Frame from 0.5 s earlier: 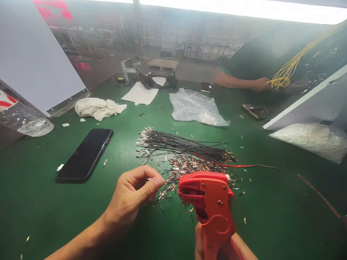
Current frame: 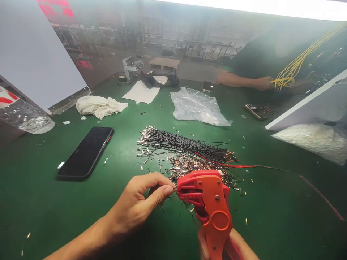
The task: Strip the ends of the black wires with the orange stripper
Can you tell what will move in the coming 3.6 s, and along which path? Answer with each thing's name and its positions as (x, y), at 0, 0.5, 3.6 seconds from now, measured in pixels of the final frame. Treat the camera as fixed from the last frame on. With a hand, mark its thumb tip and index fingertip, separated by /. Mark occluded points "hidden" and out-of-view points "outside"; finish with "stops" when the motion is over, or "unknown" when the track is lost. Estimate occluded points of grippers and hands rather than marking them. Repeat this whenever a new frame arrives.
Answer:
short black wire: (175, 188) (175, 189) (168, 177)
left hand: (171, 187)/(172, 197) (171, 189)/(171, 201) (161, 177)/(165, 182)

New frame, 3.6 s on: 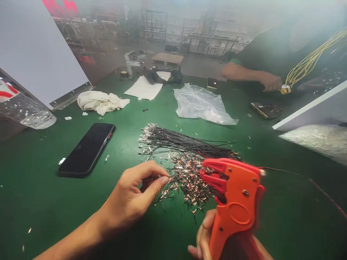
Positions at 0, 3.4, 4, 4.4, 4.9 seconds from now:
orange and red wire stripper: hidden hidden (254, 184) (242, 180) (215, 186)
short black wire: (170, 177) (175, 185) (179, 185) (190, 198) (197, 215)
left hand: (163, 177)/(167, 182) (162, 186)/(173, 189) (163, 189)/(174, 191) (170, 198)/(182, 199) (184, 217)/(191, 215)

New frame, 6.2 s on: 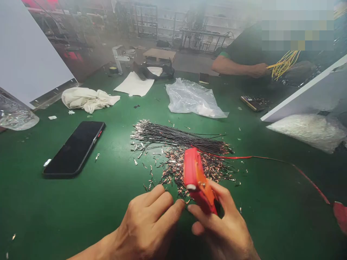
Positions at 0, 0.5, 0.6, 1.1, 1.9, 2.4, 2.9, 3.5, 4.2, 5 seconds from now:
orange and red wire stripper: (198, 182) (208, 177) (207, 178) (215, 184) (207, 186) (212, 191) (201, 196) (198, 195) (194, 203) (197, 203)
short black wire: (187, 204) (188, 209) (188, 208) (166, 178) (162, 173) (162, 172) (162, 179) (173, 192) (174, 198) (177, 202)
left hand: (174, 212)/(184, 211) (174, 214)/(183, 211) (172, 213)/(181, 213) (154, 182)/(161, 183) (150, 179)/(159, 178) (150, 178)/(157, 178) (148, 183)/(158, 180) (159, 192)/(169, 193) (163, 203)/(175, 213) (166, 211)/(176, 217)
right hand: (196, 213)/(187, 204) (202, 207)/(193, 202) (203, 206)/(194, 201) (227, 222)/(212, 206) (226, 240)/(190, 196) (227, 243)/(202, 186) outside/(186, 217) (211, 242)/(181, 209) outside/(182, 250) outside/(193, 251)

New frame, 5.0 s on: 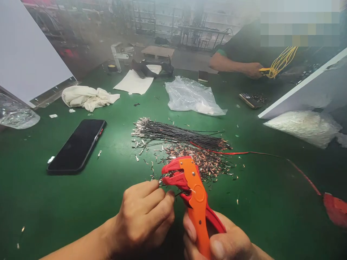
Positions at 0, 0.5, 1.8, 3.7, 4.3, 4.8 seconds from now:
orange and red wire stripper: (196, 195) (195, 193) (197, 193) hidden (204, 195) (198, 198)
short black wire: (178, 194) (178, 194) (183, 191) (171, 180) (178, 183) (182, 191)
left hand: (168, 202)/(177, 207) (169, 200)/(178, 203) (170, 202)/(182, 194) (166, 184)/(174, 184) (169, 188)/(177, 188) (172, 199)/(184, 200)
right hand: (214, 256)/(193, 237) (224, 246)/(190, 237) (223, 252)/(190, 237) unknown

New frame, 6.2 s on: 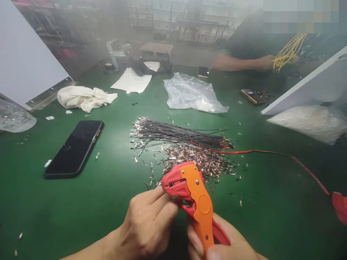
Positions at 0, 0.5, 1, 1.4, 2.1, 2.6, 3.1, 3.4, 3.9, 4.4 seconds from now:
orange and red wire stripper: (201, 202) (206, 193) (206, 188) (200, 197) (197, 199) (203, 191) (213, 188) (212, 187) (209, 189) (210, 189)
short black wire: (181, 203) (180, 190) (177, 187) (180, 200) (181, 193) (169, 184) (187, 226) (178, 204) (194, 220) (190, 215)
left hand: (173, 210)/(186, 210) (168, 194)/(178, 195) (166, 191)/(175, 190) (167, 199)/(177, 197) (179, 202)/(185, 202) (161, 193)/(166, 199) (204, 245)/(192, 218) (167, 206)/(178, 202) (189, 228)/(198, 225) (178, 210)/(180, 224)
right hand: outside/(198, 248) (223, 235)/(193, 224) (219, 218)/(192, 212) (198, 233)/(184, 222) (193, 238)/(180, 223) (206, 230)/(185, 210) (202, 223)/(188, 194) (209, 221)/(193, 196) (204, 216)/(189, 202) (204, 213)/(192, 200)

